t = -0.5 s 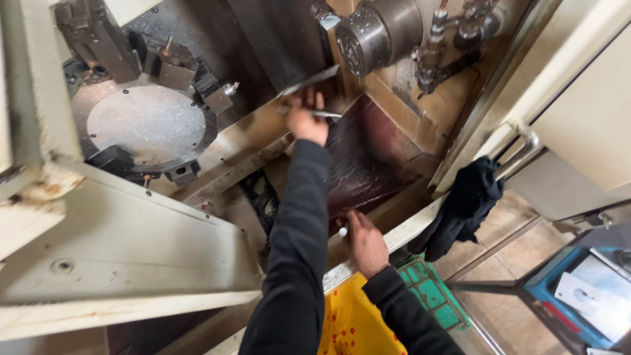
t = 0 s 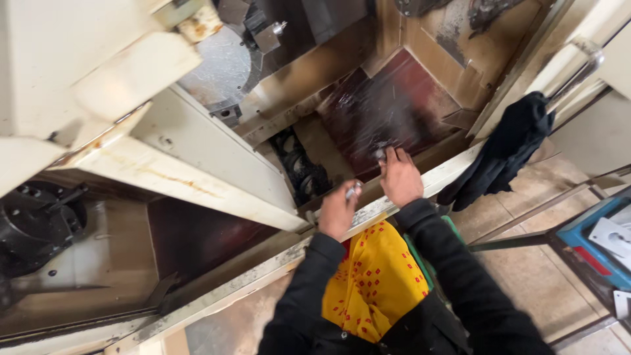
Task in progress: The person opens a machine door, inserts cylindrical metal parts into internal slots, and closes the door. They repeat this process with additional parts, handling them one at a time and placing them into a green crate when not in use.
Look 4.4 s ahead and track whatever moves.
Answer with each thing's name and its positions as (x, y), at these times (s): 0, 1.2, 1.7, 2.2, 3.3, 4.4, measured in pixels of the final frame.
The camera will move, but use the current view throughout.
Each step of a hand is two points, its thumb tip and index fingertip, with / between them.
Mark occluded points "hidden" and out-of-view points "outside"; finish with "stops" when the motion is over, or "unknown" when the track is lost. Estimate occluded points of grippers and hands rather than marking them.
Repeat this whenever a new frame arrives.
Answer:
shiny machined metal pin: (351, 192) (370, 217) (368, 215) (375, 210) (376, 207) (383, 197)
cylindrical metal pin: (381, 155) hidden hidden hidden outside hidden
cream sliding door with cloth-draped handle: (587, 64) hidden hidden hidden hidden (521, 104)
left hand: (360, 190)/(359, 182) (371, 226)/(364, 210) (369, 220)/(366, 205) (375, 218)/(369, 203) (377, 205)/(372, 203) (382, 204)/(378, 192)

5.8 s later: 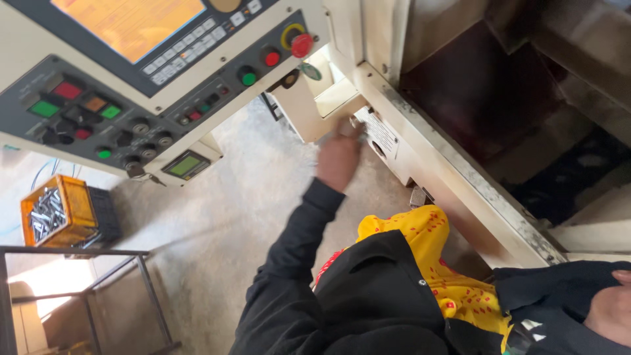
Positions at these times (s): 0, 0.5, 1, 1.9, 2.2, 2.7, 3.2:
shiny machined metal pin: (357, 128) (296, 102) outside (514, 81) (588, 157) outside outside
cream sliding door with six windows and warning labels: (383, 35) (383, 35) outside outside (533, 16) (570, 88) (578, 76)
left hand: (361, 142)/(366, 126) (301, 106)/(294, 95) outside (535, 95)/(541, 84) (598, 181)/(615, 176) outside outside

